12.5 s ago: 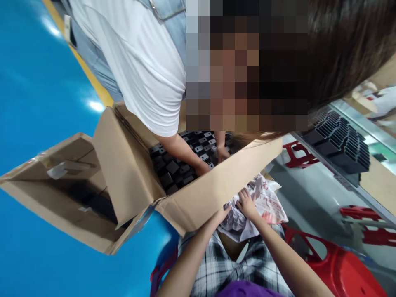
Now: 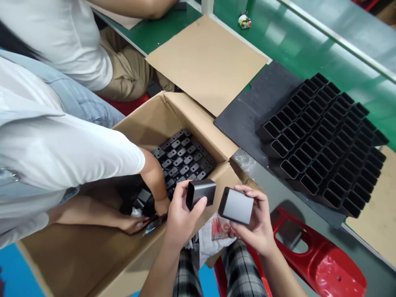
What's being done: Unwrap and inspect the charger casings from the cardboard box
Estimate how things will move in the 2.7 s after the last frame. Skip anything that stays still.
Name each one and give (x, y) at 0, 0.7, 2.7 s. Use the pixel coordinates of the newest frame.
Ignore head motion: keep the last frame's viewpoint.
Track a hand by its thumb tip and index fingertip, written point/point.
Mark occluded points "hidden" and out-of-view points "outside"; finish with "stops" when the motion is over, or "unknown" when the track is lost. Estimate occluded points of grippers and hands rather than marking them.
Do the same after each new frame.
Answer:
dark grey charger casings: (201, 193) (209, 207) (172, 226)
dark grey charger casings: (236, 205) (223, 214) (188, 198)
left hand: (205, 196)/(196, 185) (210, 218)/(201, 188) (168, 221)/(176, 213)
right hand: (233, 219)/(245, 198) (227, 222)/(223, 204) (184, 197)/(190, 195)

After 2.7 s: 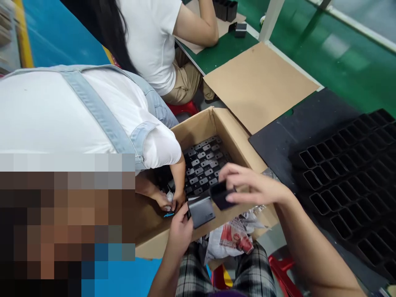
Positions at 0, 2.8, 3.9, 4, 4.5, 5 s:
dark grey charger casings: (200, 211) hidden outside outside outside outside
dark grey charger casings: (223, 195) (326, 285) outside outside outside outside
right hand: (221, 193)/(224, 193) outside outside outside outside outside

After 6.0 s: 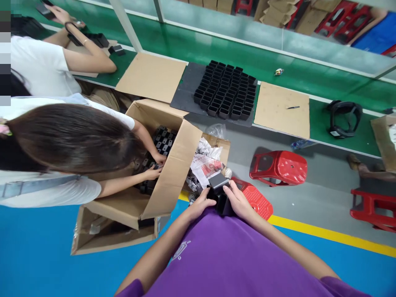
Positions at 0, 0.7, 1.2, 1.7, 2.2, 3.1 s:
dark grey charger casings: (220, 204) (208, 190) (197, 194) (194, 204) (192, 193) (204, 193)
dark grey charger casings: (218, 182) (221, 178) (203, 195) (199, 204) (199, 191) (216, 188)
left hand: (216, 203)/(216, 190) (207, 187)/(207, 183) (201, 190)/(202, 183) (196, 199)/(201, 192) (190, 192)/(200, 183) (201, 197)/(204, 188)
right hand: (223, 187)/(222, 189) (224, 189)/(225, 188) (203, 208)/(191, 187) (199, 221)/(186, 198) (196, 205)/(189, 182) (210, 202)/(208, 178)

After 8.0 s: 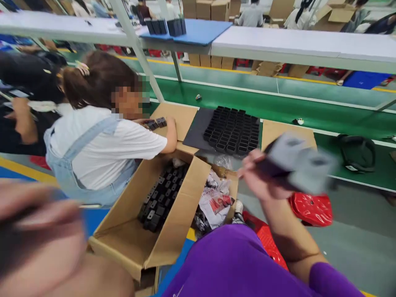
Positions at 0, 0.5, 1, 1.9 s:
dark grey charger casings: (297, 163) (274, 161) (256, 159) (249, 199)

